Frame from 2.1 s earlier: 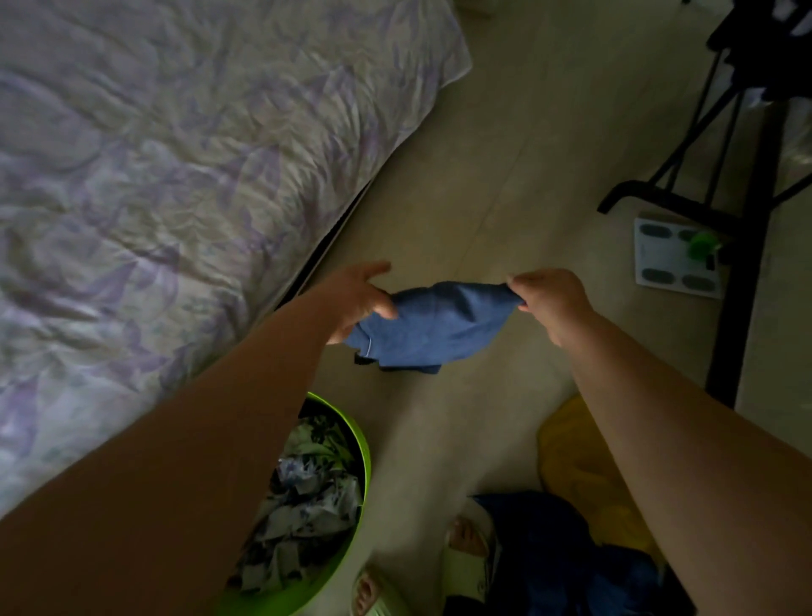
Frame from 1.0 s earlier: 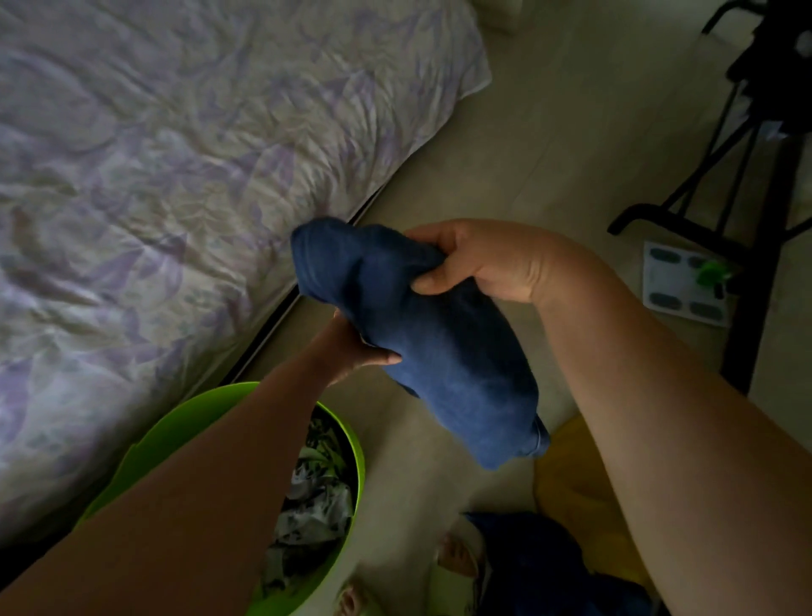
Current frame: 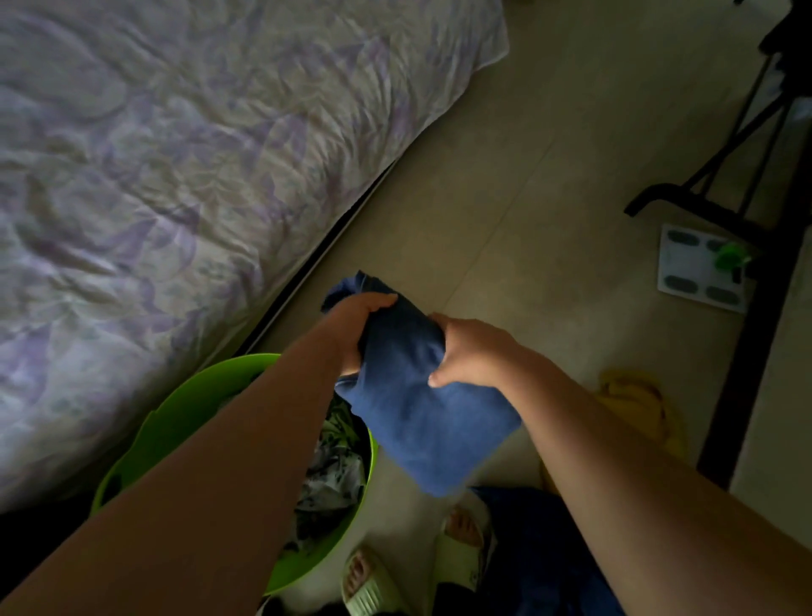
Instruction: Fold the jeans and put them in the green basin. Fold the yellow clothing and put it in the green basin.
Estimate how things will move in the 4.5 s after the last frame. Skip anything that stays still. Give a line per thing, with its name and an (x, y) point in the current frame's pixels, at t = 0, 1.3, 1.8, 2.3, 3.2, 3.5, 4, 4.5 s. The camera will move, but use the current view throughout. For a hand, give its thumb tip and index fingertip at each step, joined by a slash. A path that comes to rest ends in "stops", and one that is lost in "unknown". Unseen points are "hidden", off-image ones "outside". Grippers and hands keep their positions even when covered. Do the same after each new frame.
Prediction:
blue jeans: (419, 394) (229, 462) (256, 435) stops
yellow garment: (634, 413) (634, 413) (634, 413) (634, 413) (643, 458) (633, 462) (649, 448) (607, 437)
left hand: (396, 294)/(400, 310) (172, 476)/(202, 488) (271, 431)/(280, 435) (414, 414)/(380, 395) (590, 463)/(592, 465) (578, 469)/(587, 468) (640, 472)/(613, 489) (644, 423)/(638, 436)
right hand: (427, 379)/(426, 325) (261, 434)/(278, 411) (293, 439)/(293, 423) (457, 416)/(463, 398) (607, 510)/(608, 507) (607, 520)/(606, 522) (626, 475)/(618, 467) (643, 471)/(607, 449)

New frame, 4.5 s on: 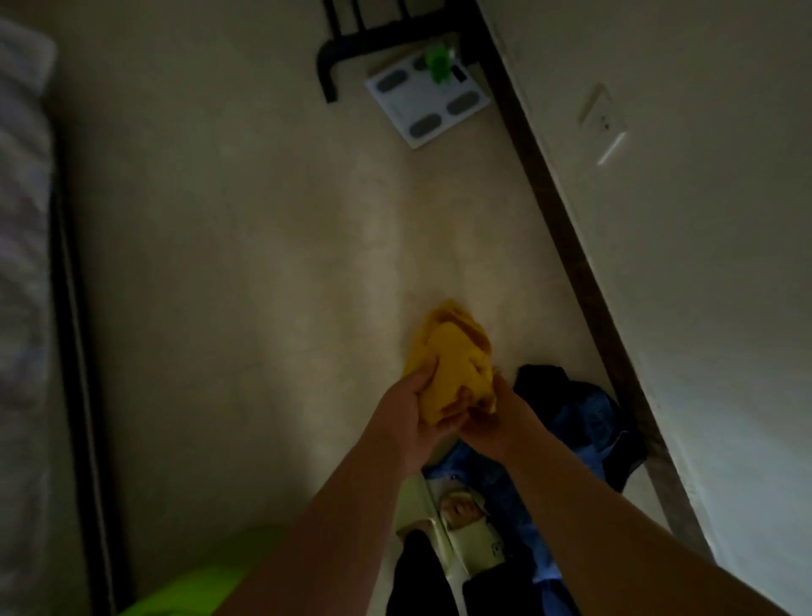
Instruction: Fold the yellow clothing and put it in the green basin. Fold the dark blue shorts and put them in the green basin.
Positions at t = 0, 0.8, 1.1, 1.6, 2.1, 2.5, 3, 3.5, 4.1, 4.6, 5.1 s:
yellow garment: (450, 362) (275, 476) (230, 533) outside outside outside outside stops
dark blue denim shorts: (539, 445) (539, 445) (539, 445) (539, 445) (539, 445) (539, 445) (539, 445) (539, 445) (539, 445) (543, 539) outside
left hand: (431, 360)/(448, 365) (164, 504)/(244, 492) outside/(177, 598) outside outside outside outside outside (571, 605)/(558, 602) (557, 533)/(550, 537) outside
right hand: (496, 371)/(457, 376) (224, 557)/(216, 553) (165, 544)/(150, 591) outside outside outside outside outside (514, 605)/(513, 597) (546, 566)/(544, 548) outside

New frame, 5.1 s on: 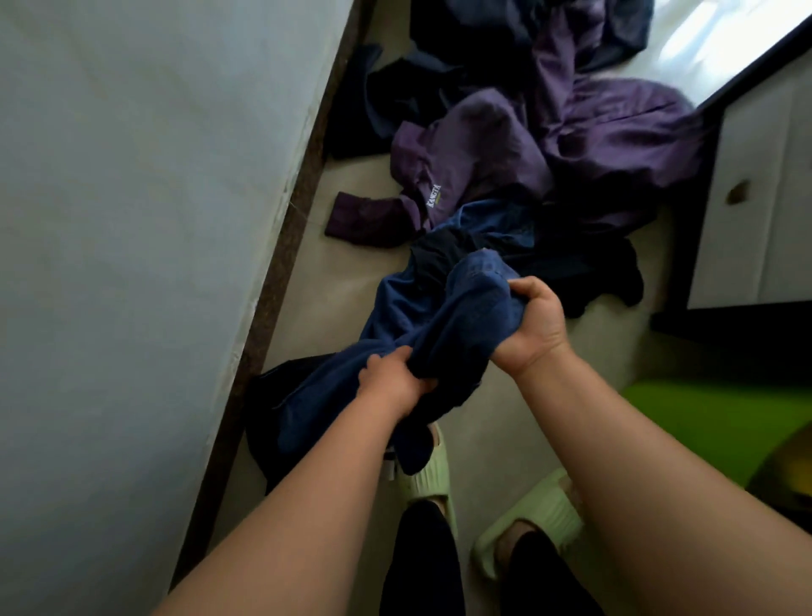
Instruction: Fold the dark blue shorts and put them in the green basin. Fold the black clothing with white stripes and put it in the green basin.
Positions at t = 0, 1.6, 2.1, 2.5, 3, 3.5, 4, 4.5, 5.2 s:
dark blue denim shorts: (438, 330) hidden hidden hidden hidden hidden outside outside outside
left hand: (427, 371)/(418, 356) outside/(489, 46) (630, 188)/(647, 286) unknown
right hand: (500, 282)/(472, 270) outside/(777, 248) outside unknown

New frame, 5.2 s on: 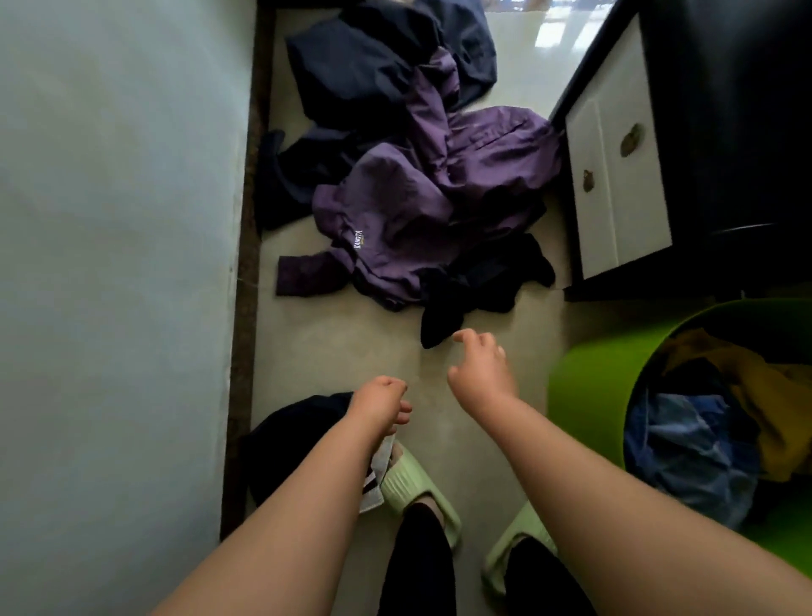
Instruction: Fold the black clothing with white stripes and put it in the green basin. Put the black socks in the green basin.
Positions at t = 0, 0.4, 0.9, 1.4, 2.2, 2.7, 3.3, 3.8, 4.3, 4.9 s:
black garment with white stripes: (304, 438) (304, 438) (309, 449) (295, 426) (419, 287) (596, 287) (807, 406) (740, 378) (718, 402) (718, 402)
left hand: (399, 385)/(409, 389) (321, 420)/(332, 421) (325, 452)/(332, 450) (291, 397)/(331, 407) (388, 254)/(405, 259) (603, 220)/(631, 232) outside (745, 411)/(726, 380) (712, 358)/(709, 364) (489, 187)/(499, 194)
right hand: (460, 364)/(458, 332) (378, 404)/(379, 393) (352, 441)/(355, 430) (322, 405)/(316, 402) (432, 207)/(406, 217) (664, 242)/(664, 234) outside (705, 403)/(720, 378) (730, 352)/(716, 345) (518, 228)/(516, 219)

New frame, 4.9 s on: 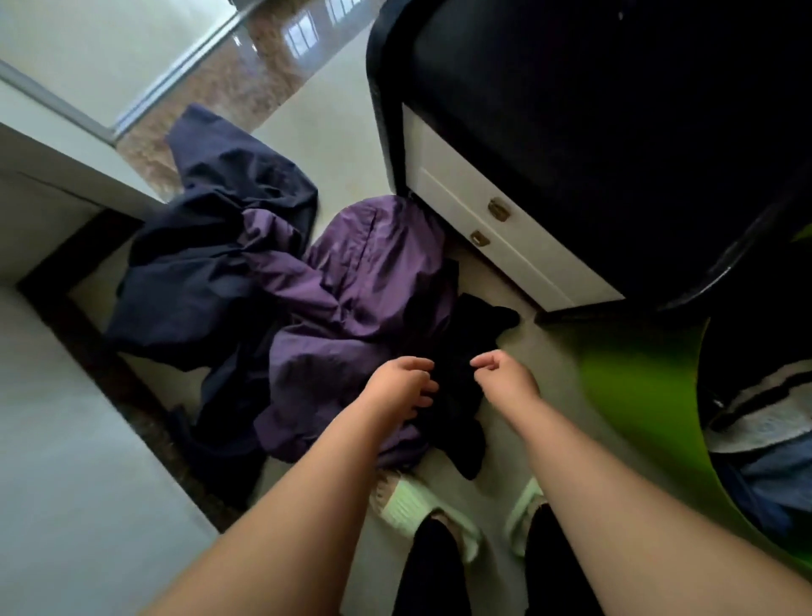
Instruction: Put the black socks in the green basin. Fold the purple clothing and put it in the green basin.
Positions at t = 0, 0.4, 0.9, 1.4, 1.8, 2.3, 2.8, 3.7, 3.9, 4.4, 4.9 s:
black socks: (463, 368) (463, 368) (444, 382) (442, 341) (558, 377) outside (727, 331) hidden hidden hidden hidden
purple jacket: (355, 318) (355, 318) (355, 318) (355, 318) (355, 318) (355, 318) (355, 318) (355, 318) (355, 318) (355, 318) (334, 336)
left hand: (424, 379)/(435, 365) (407, 385)/(418, 375) (405, 394)/(412, 392) (388, 328)/(433, 348) (517, 363)/(532, 356) outside (710, 354)/(698, 353) (401, 368)/(414, 363) (351, 383)/(366, 379) (370, 398)/(378, 395) (351, 366)/(378, 399)
right hand: (478, 374)/(469, 366) (445, 372)/(481, 366) (439, 366)/(447, 364) (469, 330)/(452, 335) (594, 356)/(559, 365) outside (737, 354)/(749, 310) (516, 380)/(502, 365) (469, 375)/(463, 367) (424, 376)/(430, 371) (361, 418)/(354, 407)

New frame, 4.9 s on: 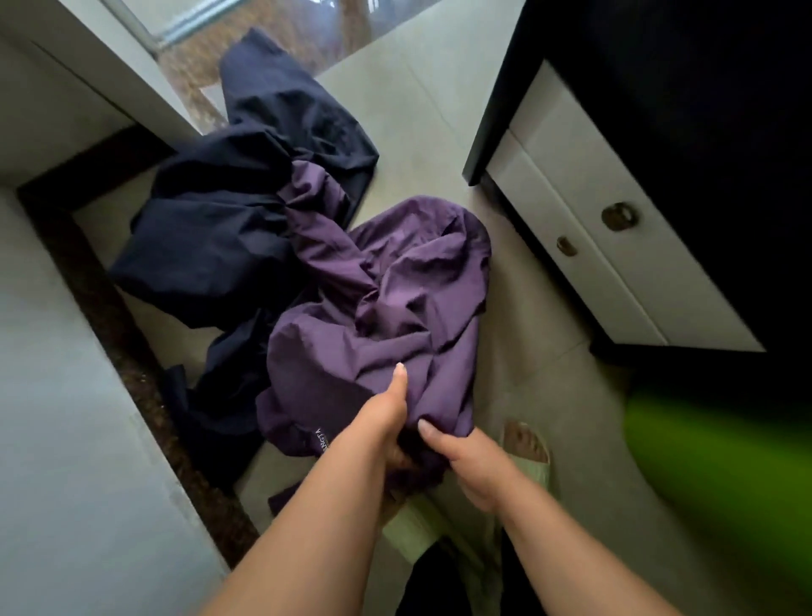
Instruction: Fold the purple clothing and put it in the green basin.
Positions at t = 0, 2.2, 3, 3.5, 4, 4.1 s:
purple jacket: (381, 324) (581, 378) outside outside outside outside
left hand: (409, 365)/(433, 411) (566, 178)/(557, 224) outside outside outside/(810, 452) outside/(809, 460)
right hand: (414, 431)/(403, 414) outside/(788, 202) outside outside outside outside

